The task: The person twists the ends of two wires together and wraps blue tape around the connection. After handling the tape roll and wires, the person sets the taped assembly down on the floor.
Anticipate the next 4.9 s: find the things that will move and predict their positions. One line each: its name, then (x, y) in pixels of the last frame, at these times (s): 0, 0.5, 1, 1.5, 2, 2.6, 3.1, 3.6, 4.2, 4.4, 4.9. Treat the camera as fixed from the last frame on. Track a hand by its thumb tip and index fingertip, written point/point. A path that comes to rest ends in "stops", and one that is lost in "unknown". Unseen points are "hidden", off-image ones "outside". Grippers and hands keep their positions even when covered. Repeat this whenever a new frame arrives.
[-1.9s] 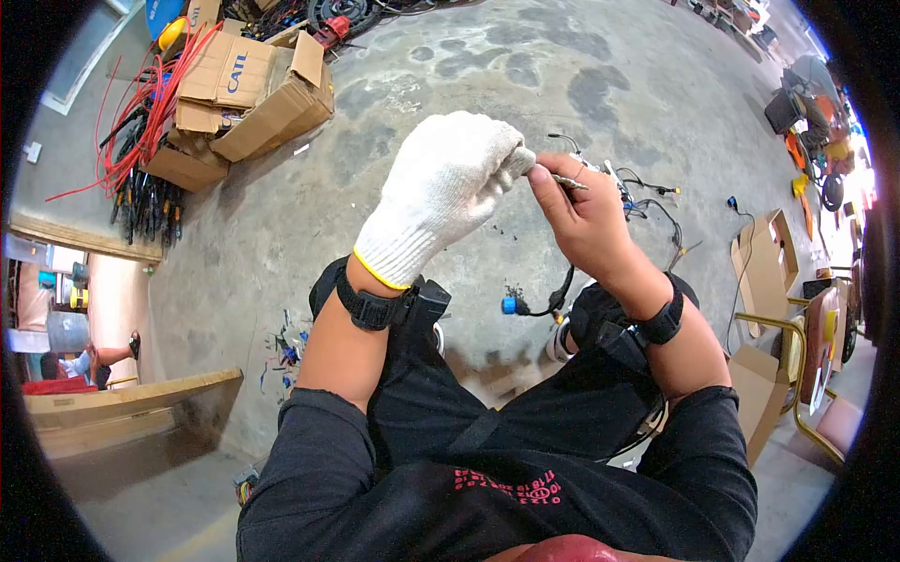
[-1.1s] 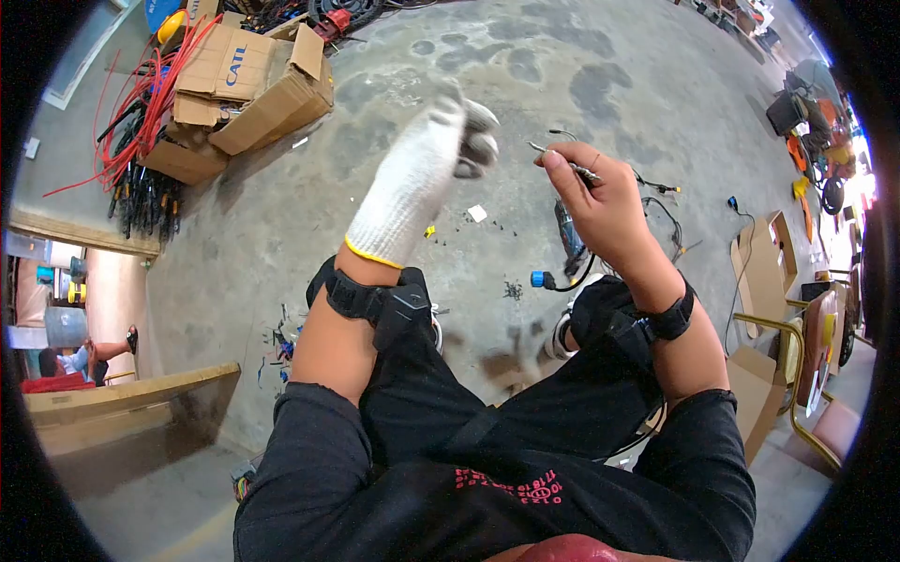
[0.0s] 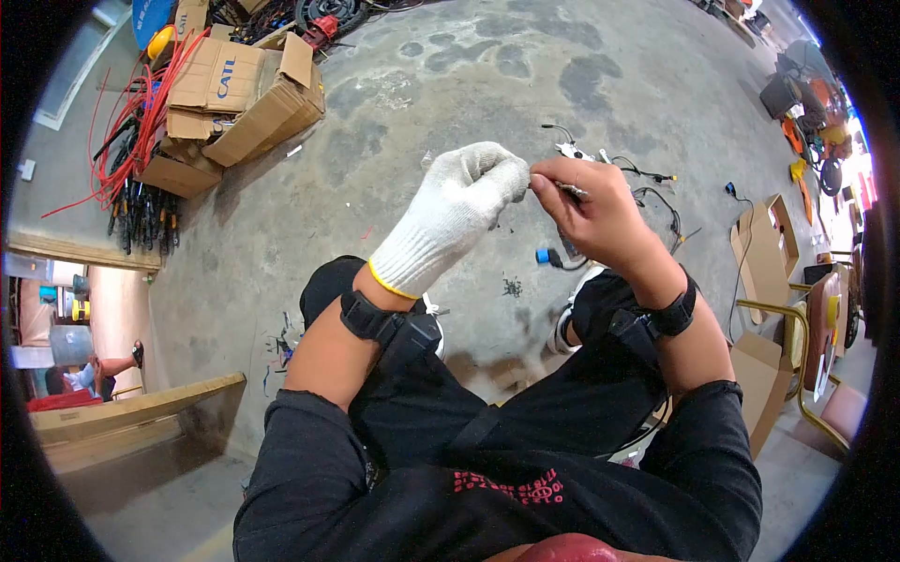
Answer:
black cable harness with twisted wire ends and blue connector: (574, 261) (576, 255) (557, 257) (556, 251) (527, 169) (546, 191) (542, 187) (512, 168) (477, 208) (487, 232) (492, 260)
left hand: (523, 168)/(524, 184) (484, 130)/(492, 120) (517, 176)/(518, 166) (504, 144)/(514, 120) (555, 190)/(556, 189) (570, 212)/(568, 211) (572, 209)/(573, 205) (526, 188)/(514, 177) (464, 137)/(485, 143) (456, 137)/(480, 143) (479, 165)/(487, 143)
right hand: (533, 184)/(533, 179) (546, 170)/(537, 189) (534, 174)/(522, 203) (546, 160)/(518, 167) (532, 169)/(529, 120) (552, 159)/(558, 137) (567, 146)/(555, 131) (522, 177)/(521, 157) (552, 155)/(543, 145) (682, 123)/(660, 122) (638, 406)/(637, 409)

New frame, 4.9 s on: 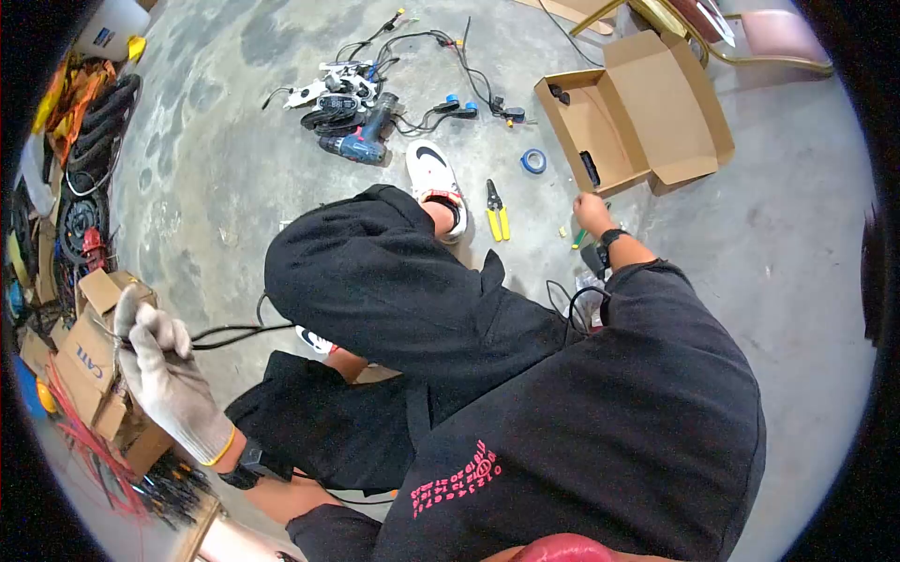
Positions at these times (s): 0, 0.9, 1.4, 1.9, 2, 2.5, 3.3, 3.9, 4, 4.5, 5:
black cable harness with twisted wire ends and blue connector: (225, 334) (235, 332) (202, 362) (144, 369) (150, 374) (153, 344) (171, 324) (167, 312) (163, 313) (154, 322) (150, 332)
blue tape roll: (533, 162) (521, 140) (248, 153) (147, 374) (154, 380) (150, 347) (175, 341) (165, 336) (160, 335) (151, 346) (156, 348)
left hand: (130, 327)/(130, 290) (157, 315)/(169, 291) (133, 304)/(140, 268) (142, 360)/(132, 335) (151, 363)/(139, 336) (156, 327)/(146, 311) (180, 324)/(169, 303) (175, 318)/(171, 291) (169, 316)/(161, 290) (153, 322)/(162, 302) (157, 331)/(171, 324)
right hand: (573, 201)/(577, 203) (515, 149)/(517, 139) (294, 128)/(253, 65) (134, 330)/(124, 314) (144, 332)/(136, 319) (143, 301)/(136, 297) (181, 296)/(162, 290) (162, 289)/(138, 297) (158, 283)/(135, 294) (145, 282)/(124, 301) (162, 287)/(135, 300)

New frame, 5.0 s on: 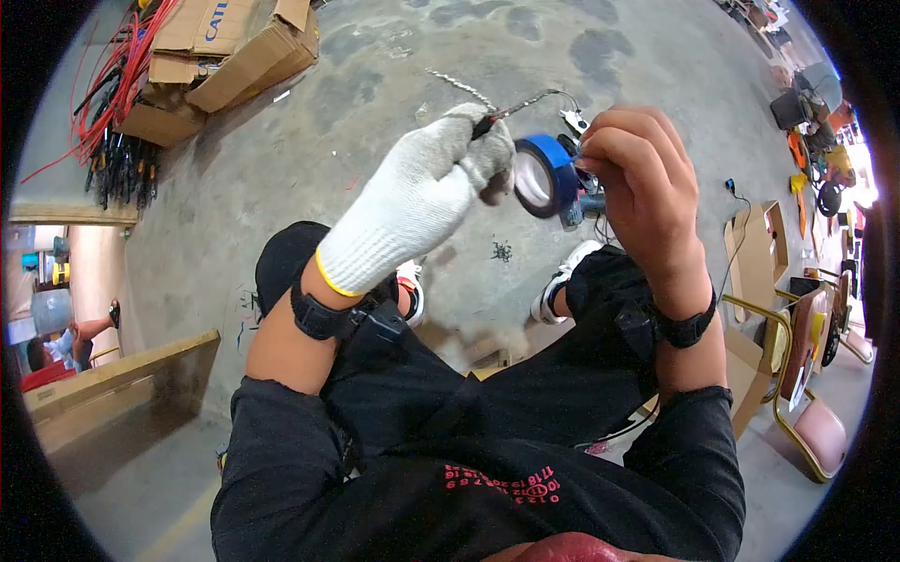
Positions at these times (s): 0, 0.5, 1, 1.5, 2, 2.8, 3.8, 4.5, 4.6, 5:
black cable harness with twisted wire ends and blue connector: (482, 128) (519, 137) (482, 218) (468, 224) (483, 222) (486, 233) (542, 179) (546, 189) (543, 184) (537, 170)
blue tape roll: (543, 176) (544, 183) (545, 175) (546, 161) (543, 168) (547, 186) (558, 196) (557, 192) (557, 194) (541, 169)
left hand: (506, 146)/(505, 157) (515, 155)/(523, 141) (516, 158)/(516, 146) (516, 162)/(506, 146) (530, 178)/(517, 160) (541, 198)/(526, 180) (542, 213)/(534, 181) (533, 229)/(529, 190) (532, 223)/(530, 189) (533, 197)/(528, 174)
right hand: (576, 156)/(594, 142) (568, 157)/(576, 144) (563, 152)/(574, 141) (570, 140)/(580, 131) (562, 146)/(574, 135) (560, 153)/(572, 142) (574, 156)/(598, 132) (573, 174)/(569, 160) (571, 170)/(567, 154) (567, 165)/(562, 144)

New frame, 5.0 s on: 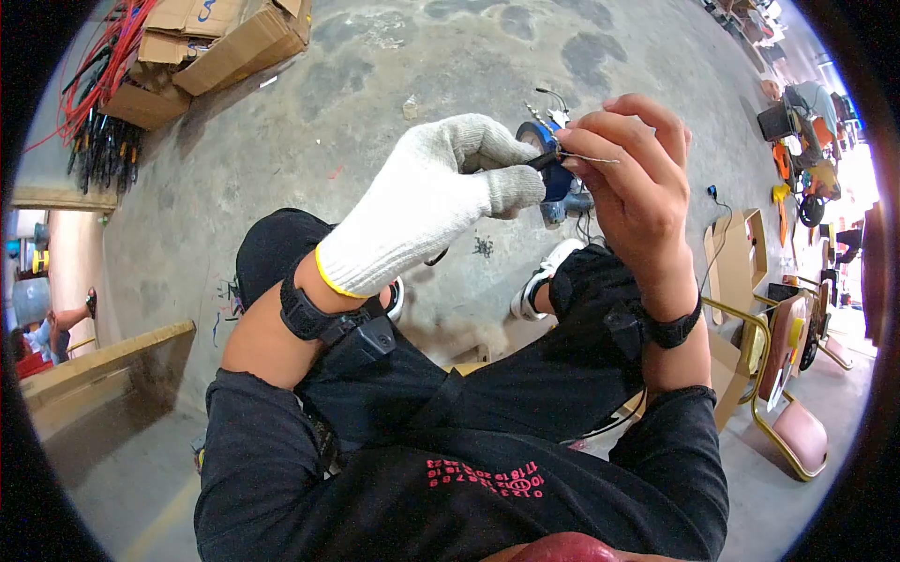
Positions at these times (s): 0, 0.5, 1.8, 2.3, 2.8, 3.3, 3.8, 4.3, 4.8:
black cable harness with twisted wire ends and blue connector: (541, 162) (538, 156) (545, 168) (548, 176) (556, 186) (556, 183) (543, 186) (549, 178) (532, 149)
blue tape roll: (546, 162) (552, 167) (559, 158) (576, 150) (586, 147) (597, 130) (583, 126) (588, 120) (552, 135)
left hand: (538, 188)/(531, 166) (538, 179)/(532, 130) (541, 183)/(538, 132) (538, 190)/(542, 179) (545, 200)/(550, 183) (546, 196)/(542, 179) (543, 139)/(537, 198) (532, 159)/(533, 184) (523, 165)/(527, 160)
right hand: (570, 160)/(570, 138) (574, 156)/(575, 140) (580, 132)/(551, 121) (590, 140)/(579, 113) (601, 138)/(600, 111) (624, 120)/(621, 99) (605, 124)/(614, 100) (611, 122)/(625, 95) (553, 195)/(593, 110)

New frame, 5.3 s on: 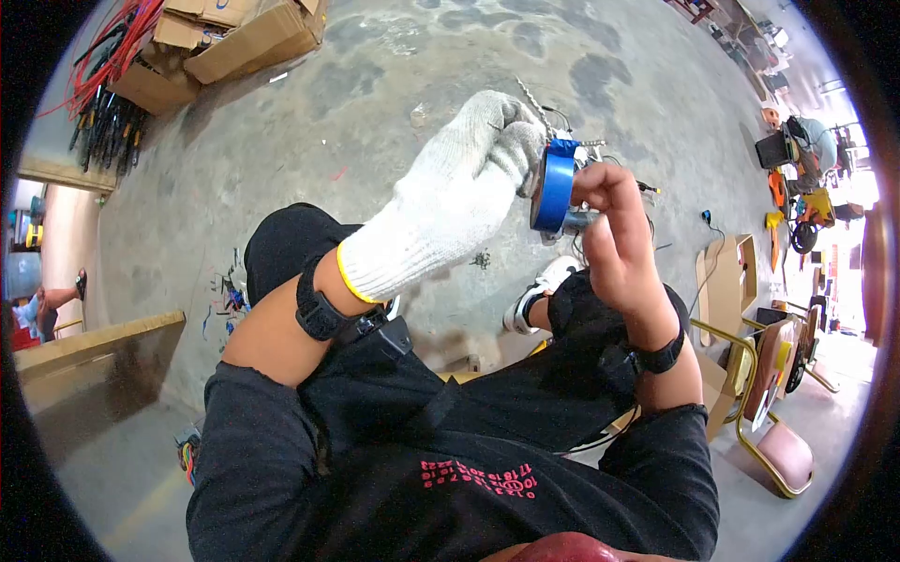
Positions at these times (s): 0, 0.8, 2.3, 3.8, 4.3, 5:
black cable harness with twisted wire ends and blue connector: (546, 140) (571, 206) (557, 183) (481, 218) (546, 209) (546, 189)
blue tape roll: (553, 190) (583, 184) (555, 197) (556, 201) (576, 178) (604, 179)
left hand: (525, 136)/(522, 139) (561, 213)/(562, 201) (554, 169)/(548, 175) (532, 146)/(527, 173) (559, 231)/(538, 223) (551, 202)/(530, 198)
right hand: (571, 226)/(578, 177) (601, 168)/(588, 140) (584, 184)/(570, 188) (580, 207)/(580, 190) (613, 172)/(595, 134) (637, 202)/(635, 156)

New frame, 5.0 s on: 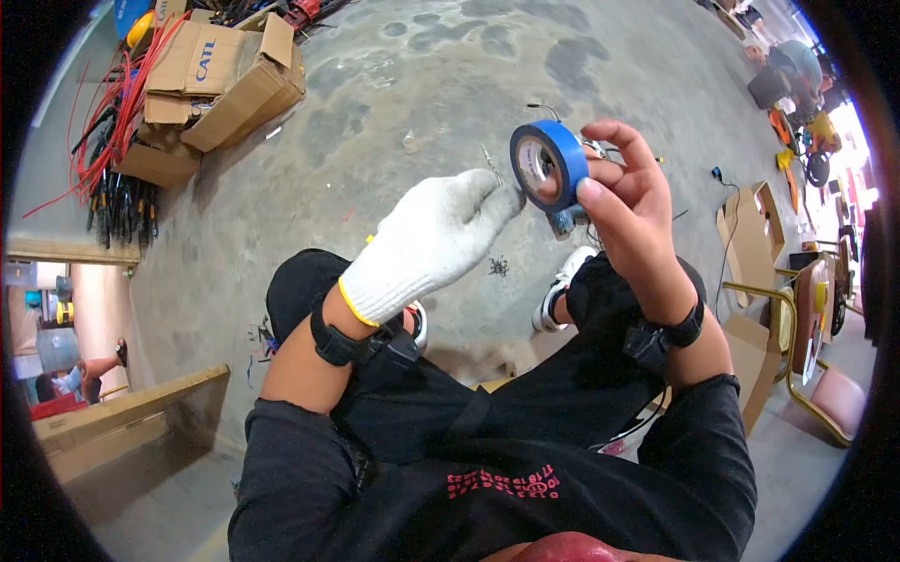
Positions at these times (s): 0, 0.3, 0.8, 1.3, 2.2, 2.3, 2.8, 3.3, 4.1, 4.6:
black cable harness with twisted wire ends and blue connector: (506, 190) (452, 181) (490, 208) (508, 210) (477, 236) (474, 204) (494, 219) (508, 199) (454, 240) (454, 286)
blue tape roll: (548, 166) (518, 208) (519, 181) (545, 165) (528, 218) (527, 202) (545, 176) (553, 164) (516, 240) (515, 249)
left hand: (511, 202)/(496, 202) (459, 145)/(473, 181) (514, 222)/(508, 218) (528, 234)/(509, 237) (496, 186)/(499, 212) (512, 206)/(511, 219) (515, 235)/(506, 234) (521, 210)/(506, 223) (488, 166)/(512, 188) (488, 170)/(511, 191)
right hand: (583, 179)/(579, 134) (546, 203)/(545, 215) (547, 162)/(550, 170) (574, 144)/(590, 141) (547, 195)/(547, 203) (548, 188)/(551, 196) (553, 169)/(593, 170) (563, 197)/(608, 178) (535, 268)/(525, 253) (547, 255)/(535, 243)

